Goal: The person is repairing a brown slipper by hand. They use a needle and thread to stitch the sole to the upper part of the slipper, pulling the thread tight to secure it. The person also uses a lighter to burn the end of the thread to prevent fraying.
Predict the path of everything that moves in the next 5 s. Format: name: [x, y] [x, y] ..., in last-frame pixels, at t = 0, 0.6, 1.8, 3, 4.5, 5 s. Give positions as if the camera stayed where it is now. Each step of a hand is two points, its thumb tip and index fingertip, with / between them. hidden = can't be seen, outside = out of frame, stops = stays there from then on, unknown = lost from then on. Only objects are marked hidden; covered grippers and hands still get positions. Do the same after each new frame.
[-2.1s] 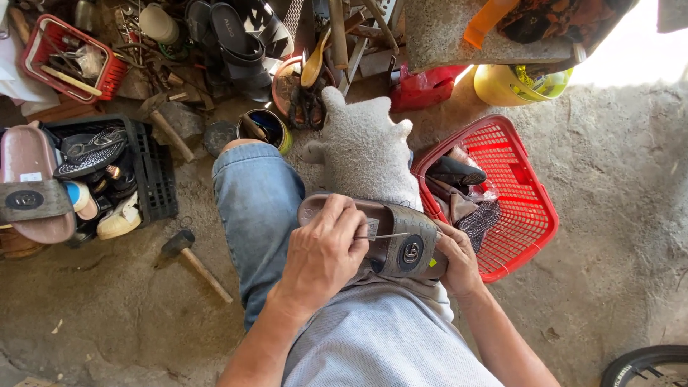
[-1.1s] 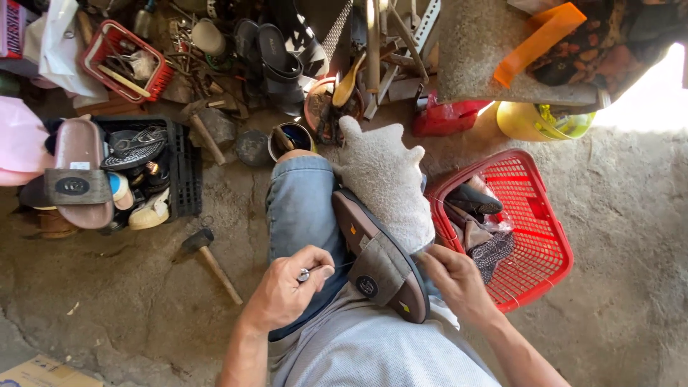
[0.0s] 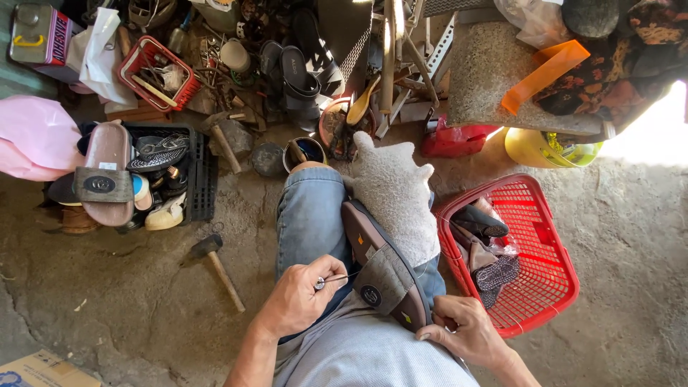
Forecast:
brown slipper with grey strap: [385, 269] [381, 264] [406, 275] [393, 252] [380, 240] [356, 260]
metal stitching awl: [327, 281] [310, 255] hidden [371, 270] [367, 243] [340, 254]
thin dark thread: [354, 274] hidden hidden hidden [447, 249] [444, 245]
left hand: [342, 282]/[341, 279] [296, 288]/[306, 254] [376, 265]/[374, 258] [353, 292]/[370, 272] [364, 255]/[370, 243] [338, 264]/[343, 249]
right hand: [415, 336]/[445, 332] [421, 293]/[407, 315] [432, 284]/[417, 310] [402, 299]/[415, 254] [400, 284]/[408, 247] [415, 278]/[425, 267]

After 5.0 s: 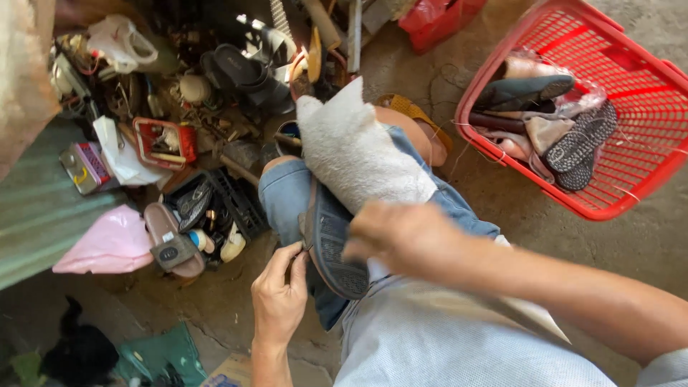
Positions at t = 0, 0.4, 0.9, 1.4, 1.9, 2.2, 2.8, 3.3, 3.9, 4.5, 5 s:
brown slipper with grey strap: [331, 239] [330, 240] [327, 245] [331, 249] [327, 252] [328, 247] [309, 243] [308, 257] [350, 212] [360, 205] [362, 214]
metal stitching awl: [300, 252] [292, 262] [294, 265] [296, 274] [290, 305] [274, 334] [277, 326] [285, 300] [295, 267] [310, 244] [333, 244]
thin dark thread: [397, 183] [389, 183] [379, 183] [379, 181] [381, 187] [382, 196] [286, 297] [291, 347] [329, 268] [362, 202] [361, 202]
left hand: [303, 260]/[300, 245] [303, 263]/[297, 250] [304, 265]/[294, 255] [306, 264]/[296, 269] [309, 298]/[288, 332] [298, 324]/[274, 355] [304, 315]/[280, 338] [266, 368]/[313, 343] [305, 258]/[287, 244] [322, 241]/[311, 239] [344, 248]/[358, 233]
right hand: [356, 252]/[358, 237] [356, 191]/[335, 174] [336, 241]/[319, 233] [348, 240]/[336, 236] [341, 247]/[322, 230] [348, 260]/[334, 257] [302, 318]/[294, 304] [308, 344]/[306, 331] [405, 258]/[396, 253] [396, 265]/[396, 259] [382, 258]/[393, 254]

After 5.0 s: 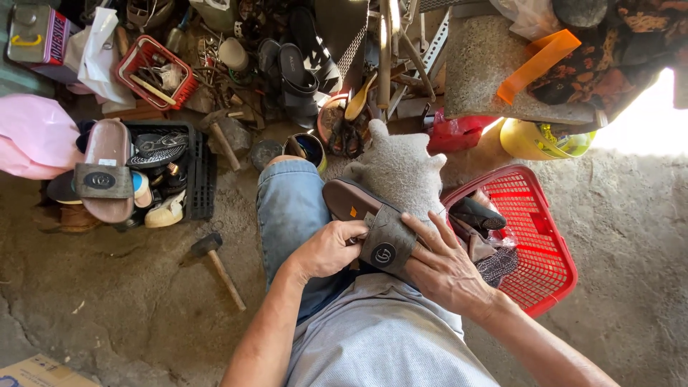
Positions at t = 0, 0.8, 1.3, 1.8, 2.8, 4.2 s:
brown slipper with grey strap: [381, 231] [378, 216] [354, 226] [354, 226] [353, 224] [409, 265]
metal stitching awl: [353, 240] [394, 261] [299, 240] [310, 268] [299, 240] [336, 260]
thin dark thread: [424, 212] [423, 210] [348, 222] [347, 239] [330, 230] hidden
left hand: [359, 248]/[382, 241] [408, 254]/[415, 244] [325, 227]/[328, 228] [340, 260]/[344, 250] [322, 233]/[315, 214] [346, 266]/[337, 229]
right hand: [410, 264]/[414, 267] [409, 282]/[415, 268] [383, 235]/[388, 185] [578, 307]/[547, 308] [374, 257]/[360, 221] [483, 224]/[466, 218]

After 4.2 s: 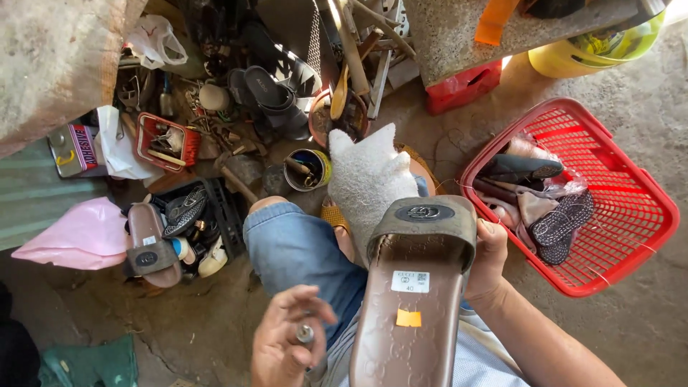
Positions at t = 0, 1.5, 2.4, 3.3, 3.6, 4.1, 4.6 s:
brown slipper with grey strap: [414, 285] [360, 267] [375, 274] [340, 270] [319, 280] [329, 265] [340, 254]
metal stitching awl: [305, 334] [270, 312] hidden [303, 269] [293, 279] [304, 285] [318, 265]
left hand: [304, 351]/[312, 289] [261, 352]/[263, 318] [333, 281]/[329, 276] [292, 291]/[297, 270] [284, 300]/[286, 278] [297, 314]/[302, 283] [306, 282]/[317, 265]
right hand: [481, 225]/[459, 224] [366, 324]/[398, 245] [362, 321]/[399, 252] [364, 315]/[345, 254] [336, 354]/[335, 240] [345, 314]/[346, 269] [366, 294]/[364, 256]

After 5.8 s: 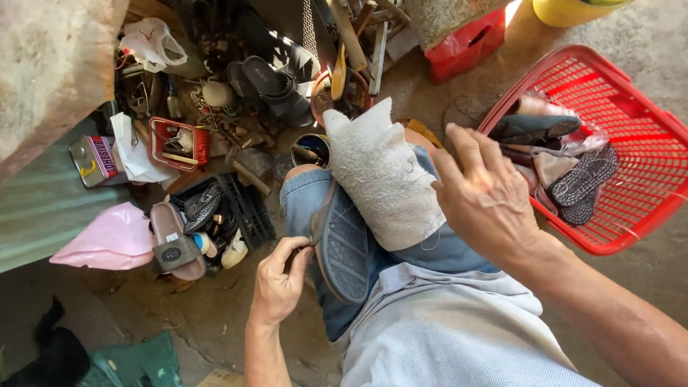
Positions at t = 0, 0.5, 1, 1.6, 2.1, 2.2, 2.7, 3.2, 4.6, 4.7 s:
brown slipper with grey strap: [340, 239] [334, 237] [333, 235] [330, 241] [322, 249] [326, 249] [322, 249] [308, 249] [305, 257] [302, 255]
metal stitching awl: [299, 250] [294, 251] [306, 242] [303, 257] [262, 326] [264, 323] [287, 296] [290, 299] [295, 298] [294, 309]
thin dark thread: [414, 175] [395, 170] [393, 174] [386, 185] [415, 191] [413, 193] [312, 270] stops
left hand: [311, 255]/[310, 243] [308, 246]/[309, 249] [314, 239]/[313, 248] [318, 252]/[311, 259] [283, 317]/[263, 342] [285, 314]/[266, 338] [310, 287]/[289, 306] [307, 292]/[296, 307] [303, 291]/[305, 307] [316, 298]/[307, 310]
right hand: [441, 183]/[438, 145] [360, 231]/[367, 227] [370, 245]/[357, 253] [349, 239]/[316, 213] [349, 242]/[345, 235] [357, 249]/[350, 243] [381, 257]/[365, 261] [317, 285]/[310, 273] [297, 270]/[296, 266] [298, 272]/[299, 268]

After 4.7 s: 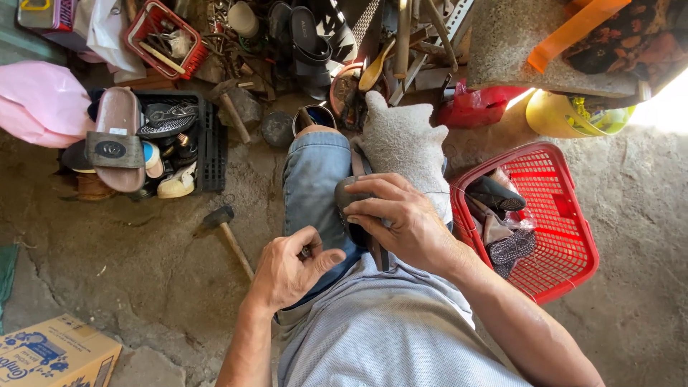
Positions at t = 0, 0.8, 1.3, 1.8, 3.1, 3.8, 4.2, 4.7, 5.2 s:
brown slipper with grey strap: [360, 202] [363, 208] [362, 211] [362, 211] [394, 187] [391, 190] [391, 192] [395, 180] [400, 192]
metal stitching awl: [306, 254] [318, 245] [340, 265] [330, 255] [337, 217] [331, 228] [342, 231] [350, 213] [334, 183]
thin dark thread: [342, 227] [348, 225] [373, 254] [362, 246] [381, 196] [373, 204] [381, 189] [388, 205] [380, 202]
left hand: [342, 250]/[313, 261] [351, 241]/[346, 244] [365, 263]/[368, 255] [356, 250]/[364, 256] [361, 212]/[379, 213] [356, 222]/[369, 221] [370, 217]/[372, 193] [383, 203]/[383, 200] [365, 185]/[375, 189]
right hand: [352, 215]/[351, 213] [385, 198]/[378, 190] [387, 252]/[384, 247] [372, 273]/[371, 263] [406, 217]/[401, 201] [403, 213]/[405, 202] [400, 211]/[399, 203] [393, 218]/[395, 209] [380, 231]/[401, 188]

